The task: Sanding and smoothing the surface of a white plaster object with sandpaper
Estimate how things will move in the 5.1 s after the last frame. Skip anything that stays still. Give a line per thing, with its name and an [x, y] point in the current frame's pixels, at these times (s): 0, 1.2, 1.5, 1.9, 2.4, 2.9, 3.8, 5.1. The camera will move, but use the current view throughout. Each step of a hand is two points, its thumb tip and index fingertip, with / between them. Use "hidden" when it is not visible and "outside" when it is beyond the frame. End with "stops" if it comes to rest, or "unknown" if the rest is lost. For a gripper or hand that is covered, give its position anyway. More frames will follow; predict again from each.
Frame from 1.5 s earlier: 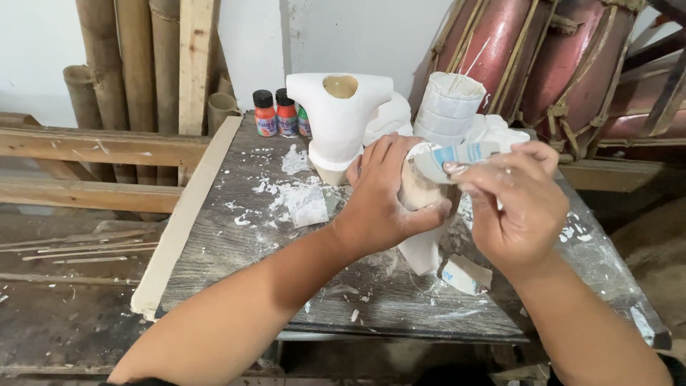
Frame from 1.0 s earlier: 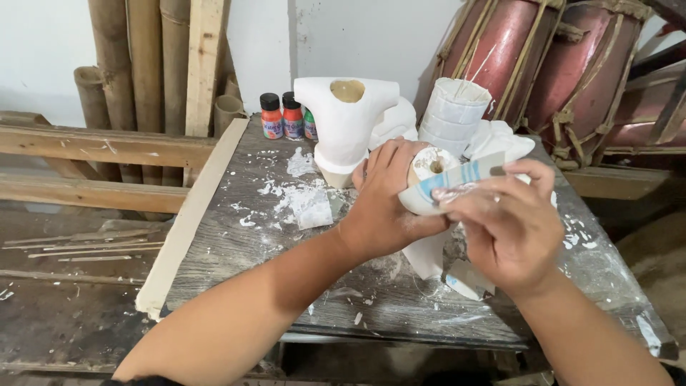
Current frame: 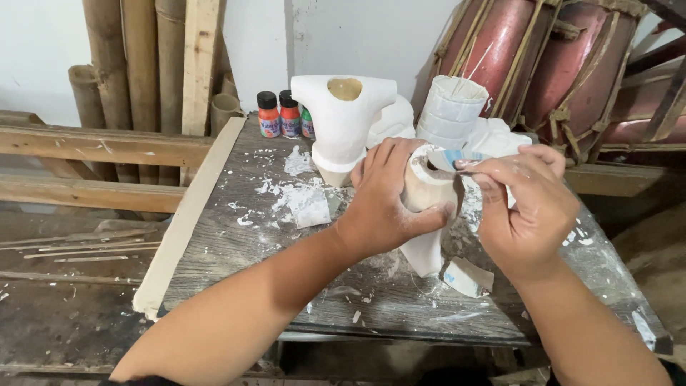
right hand: [483, 172]/[471, 177] [475, 181]/[462, 178] [486, 163]/[466, 168] [464, 194]/[457, 201] [490, 163]/[470, 172] [459, 204]/[455, 202] [487, 168]/[475, 173] [475, 193]/[462, 193]

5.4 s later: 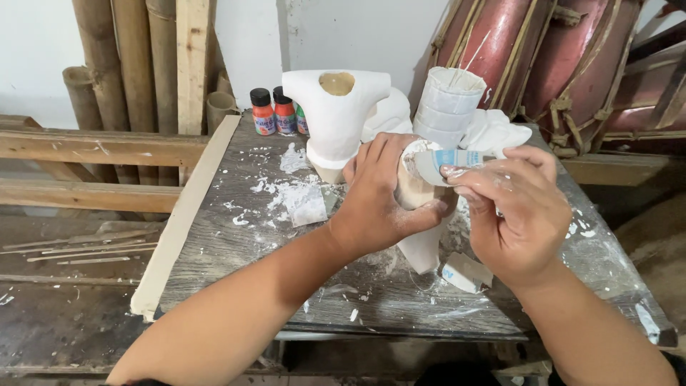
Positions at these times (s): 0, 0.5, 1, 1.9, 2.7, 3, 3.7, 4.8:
carved wooden puppet head with white coating: [419, 194] [425, 195] [421, 196] [427, 196] [430, 195] [430, 191] [445, 188] [434, 195]
sandpaper piece with blue print: [447, 162] [451, 157] [447, 165] [460, 145] [496, 127] [458, 140] [485, 116] [466, 131]
left hand: [446, 211]/[426, 151] [444, 210]/[424, 147] [445, 211]/[426, 153] [447, 213]/[426, 150] [446, 213]/[426, 143] [447, 209]/[427, 141] [460, 220]/[432, 140] [467, 217]/[439, 140]
right hand: [471, 186]/[455, 186] [478, 174]/[465, 177] [471, 183]/[461, 183] [478, 161]/[462, 168] [526, 114]/[523, 108] [477, 133]/[477, 125] [493, 131]/[506, 106] [456, 175]/[440, 169]

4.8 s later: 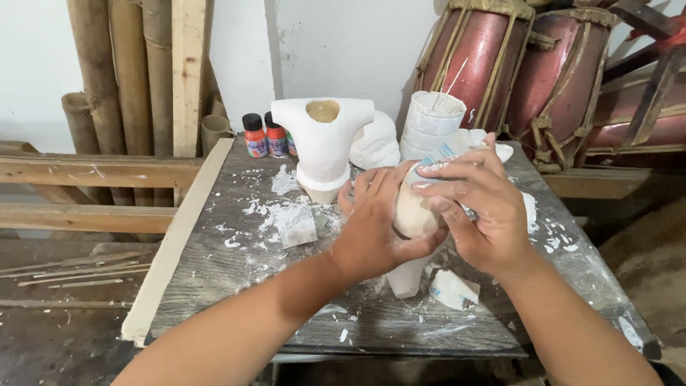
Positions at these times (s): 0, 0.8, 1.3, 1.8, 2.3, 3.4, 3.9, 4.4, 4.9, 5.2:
carved wooden puppet head with white coating: [415, 217] [414, 215] [417, 216] [413, 216] [417, 217] [432, 224] [438, 227] [433, 223] [429, 223] [425, 223]
left hand: [447, 238]/[418, 164] [444, 239]/[412, 163] [447, 240]/[415, 164] [441, 238]/[411, 166] [445, 240]/[413, 164] [456, 252]/[427, 180] [456, 257]/[429, 183] [455, 255]/[428, 175] [452, 253]/[427, 174] [450, 255]/[426, 167]
right hand: [431, 199]/[417, 193] [436, 193]/[420, 194] [445, 193]/[422, 195] [435, 196]/[419, 196] [443, 201]/[421, 198] [453, 183]/[429, 181] [453, 191]/[435, 194] [452, 195]/[437, 193] [445, 199]/[428, 189] [441, 207]/[418, 206]

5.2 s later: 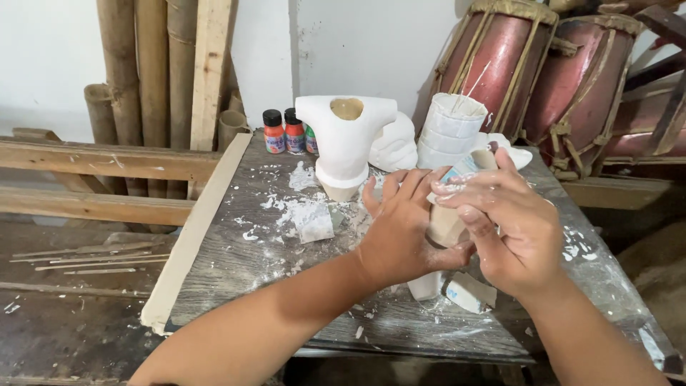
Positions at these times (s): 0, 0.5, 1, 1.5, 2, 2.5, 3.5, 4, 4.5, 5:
sandpaper piece with blue print: [464, 168] [471, 169] [480, 170] [466, 178] [469, 171] [476, 177] [474, 179] [475, 189] [470, 173] [477, 162]
left hand: [470, 258]/[449, 169] [472, 258]/[450, 175] [473, 258]/[453, 176] [471, 257]/[451, 173] [469, 256]/[449, 174] [469, 259]/[451, 173] [463, 254]/[437, 167] [462, 254]/[439, 168] [461, 251]/[433, 168] [464, 239]/[435, 165]
right hand: [468, 209]/[442, 207] [475, 192]/[461, 188] [489, 191]/[468, 191] [470, 224]/[450, 217] [474, 194]/[455, 192] [489, 195]/[470, 197] [481, 198]/[468, 199] [489, 207]/[471, 212] [460, 221]/[446, 215] [470, 202]/[453, 199]

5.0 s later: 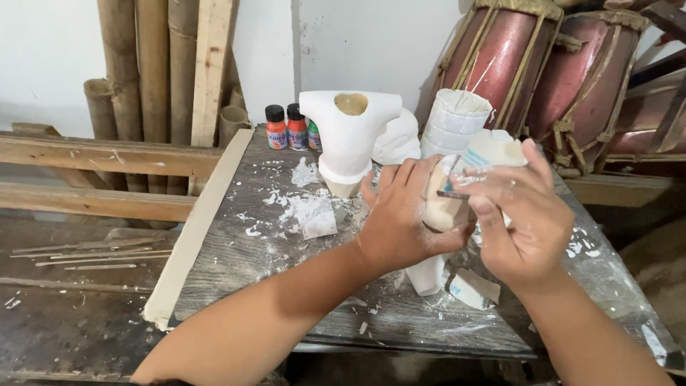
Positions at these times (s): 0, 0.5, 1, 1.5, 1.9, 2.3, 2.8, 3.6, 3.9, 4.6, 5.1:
sandpaper piece with blue print: [486, 157] [482, 161] [481, 164] [476, 164] [470, 162] [475, 155] [483, 164] [475, 162] [475, 166] [474, 158] [473, 157]
left hand: [470, 235]/[441, 160] [467, 238]/[442, 164] [464, 248]/[438, 162] [467, 248]/[440, 162] [468, 241]/[441, 161] [466, 241]/[443, 162] [470, 241]/[442, 164] [466, 249]/[442, 163] [467, 248]/[441, 164] [466, 241]/[439, 162] [462, 243]/[440, 162]
right hand: [478, 197]/[460, 194] [480, 184]/[466, 186] [470, 209]/[460, 223] [471, 207]/[461, 216] [471, 207]/[451, 205] [483, 187]/[466, 190] [498, 174]/[485, 181] [474, 198]/[459, 197] [469, 204]/[457, 204] [479, 186]/[464, 189] [476, 190]/[460, 194]

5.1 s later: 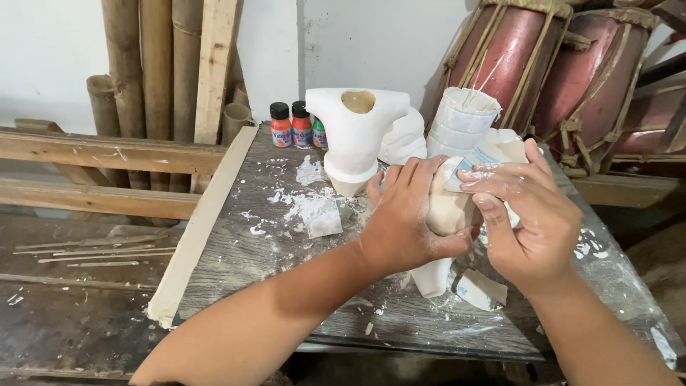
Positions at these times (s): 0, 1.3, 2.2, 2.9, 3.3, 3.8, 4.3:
right hand: [485, 190]/[467, 194] [481, 198]/[463, 194] [474, 206]/[465, 206] [482, 193]/[463, 193] [488, 177]/[475, 188] [506, 178]/[482, 185] [494, 174]/[480, 170]

